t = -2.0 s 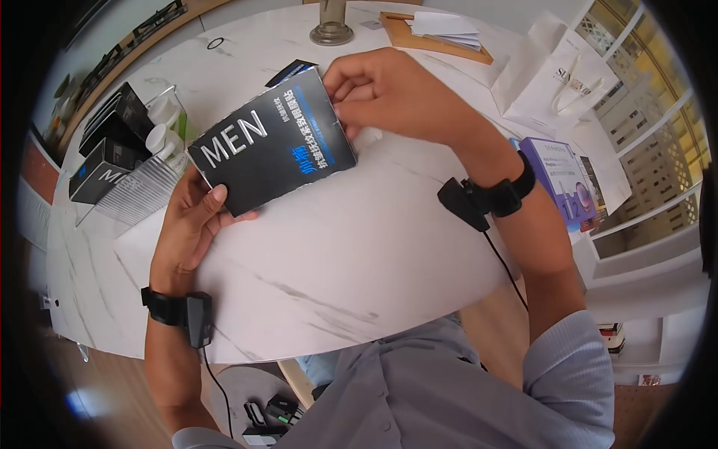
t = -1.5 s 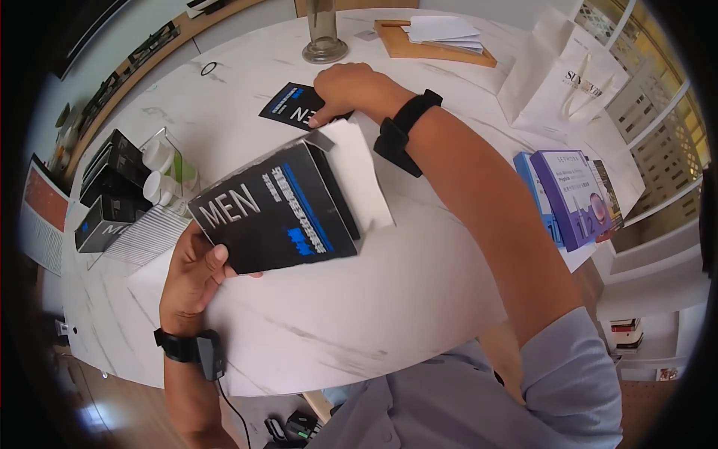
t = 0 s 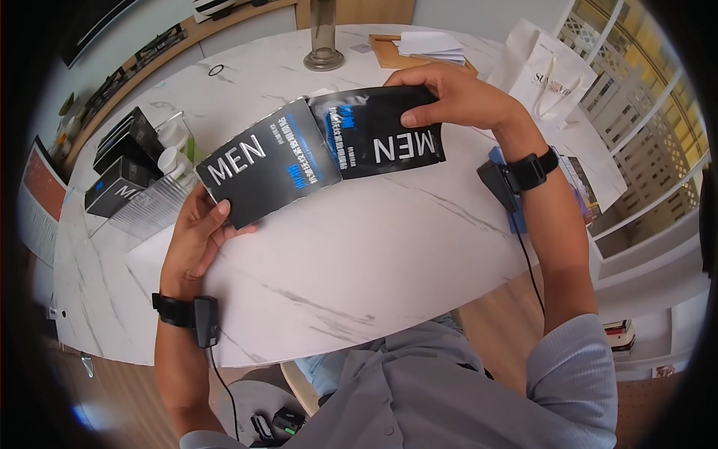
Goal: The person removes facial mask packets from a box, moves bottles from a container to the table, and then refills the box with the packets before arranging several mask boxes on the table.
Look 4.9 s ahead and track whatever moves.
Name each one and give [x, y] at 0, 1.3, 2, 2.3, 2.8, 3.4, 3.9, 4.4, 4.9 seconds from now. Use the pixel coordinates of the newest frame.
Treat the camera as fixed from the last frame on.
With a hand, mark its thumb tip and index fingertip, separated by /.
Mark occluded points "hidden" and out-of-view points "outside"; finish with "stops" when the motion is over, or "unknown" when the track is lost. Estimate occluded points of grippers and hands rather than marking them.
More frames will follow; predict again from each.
black MEN mask box: [267, 164] [258, 152] [262, 156] [265, 157] [268, 162] [269, 163] [219, 94] [86, 152] [75, 134]
left hand: [228, 198]/[231, 174] [220, 193]/[224, 171] [224, 195]/[226, 172] [225, 196]/[227, 173] [227, 198]/[232, 175] [226, 198]/[231, 175] [149, 188]/[165, 171] [80, 209]/[84, 191] [104, 195]/[76, 174]
right hand: [401, 120]/[381, 97] [337, 107]/[330, 87] [320, 129]/[300, 84] [329, 127]/[306, 82] [331, 135]/[311, 92] [325, 132]/[306, 92] [250, 53]/[245, 6] [66, 128]/[53, 104] [89, 142]/[96, 112]

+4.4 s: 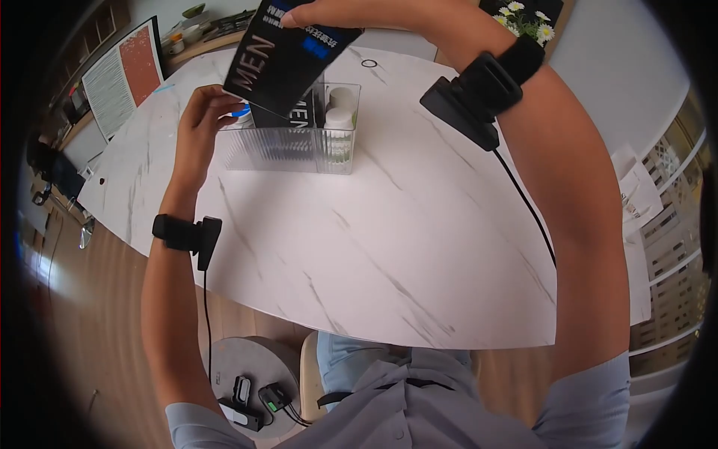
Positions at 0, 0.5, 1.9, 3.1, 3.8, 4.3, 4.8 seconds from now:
black MEN mask box: [286, 54] [271, 29] [246, 58] [267, 82] [272, 84] [267, 89] [267, 89]
left hand: [218, 99]/[229, 88] [260, 104]/[235, 66] [251, 99]/[235, 78] [265, 106]/[264, 67] [275, 86]/[274, 68] [276, 60]/[282, 57] [266, 49]/[268, 32]
right hand: [294, 16]/outside [294, 49]/[309, 29] [294, 96]/[315, 8] [309, 110]/[313, 78] [296, 126]/[309, 68] [278, 120]/[324, 57] [362, 132]/[383, 75]

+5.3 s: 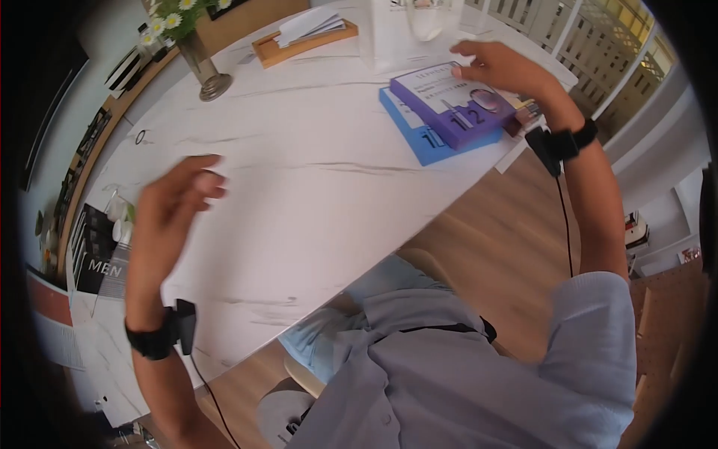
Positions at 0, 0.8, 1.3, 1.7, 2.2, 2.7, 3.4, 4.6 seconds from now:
purple Sephora mask box: [452, 103] [448, 102] [268, 108] [181, 149] [153, 158] [148, 161] stops
black, white and gold mask box: [521, 112] [521, 112] [521, 112] [521, 112] [521, 112] [521, 112] [498, 93] [379, 34]
left hand: [199, 179]/[206, 163] [441, 125]/[419, 108] [223, 164]/[203, 140] [157, 201]/[146, 190] [157, 212]/[151, 209] [158, 213]/[153, 208] [166, 209]/[164, 197] [202, 204]/[216, 178]
right hand: [452, 73]/[452, 51] [475, 109]/[488, 71] [318, 104]/[312, 70] [215, 137]/[205, 115] [177, 145]/[172, 131] [177, 158]/[171, 135] [470, 61]/[474, 44] [396, 70]/outside

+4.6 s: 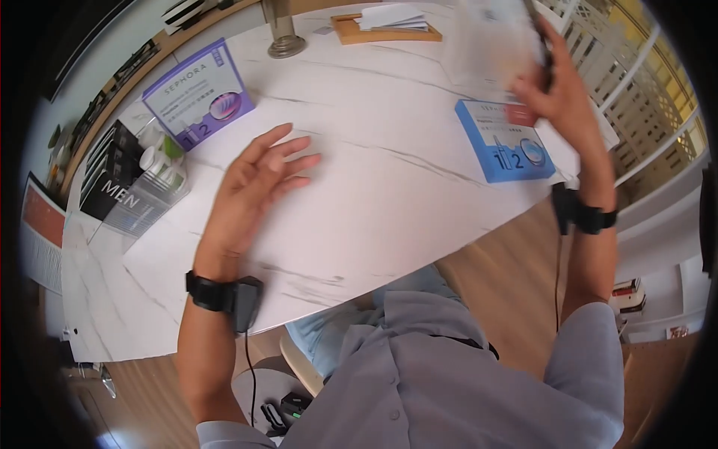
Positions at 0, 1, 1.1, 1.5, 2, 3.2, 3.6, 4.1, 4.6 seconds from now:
black, white and gold mask box: [510, 56] [300, 56] [292, 54] [277, 45] [264, 48] [269, 47] stops
blue Sephora mask box: [505, 140] [505, 140] [505, 140] [505, 140] [505, 140] [499, 141] [415, 156] [383, 61] [357, 34]
left hand: [278, 153]/[292, 131] [266, 130]/[260, 111] [257, 131]/[257, 116] [243, 131]/[253, 121] [245, 130]/[255, 119] [354, 157]/[356, 142] [365, 164]/[354, 137] [299, 118]/[303, 102] [264, 125]/[280, 117]
right hand: [511, 92]/[540, 23] [326, 76]/[322, 54] [319, 71]/[316, 52] [306, 59]/[301, 42] [295, 69]/[289, 50] [507, 143]/[526, 125] [434, 147]/[439, 111] [420, 45]/[417, 38] [393, 24]/[392, 16]

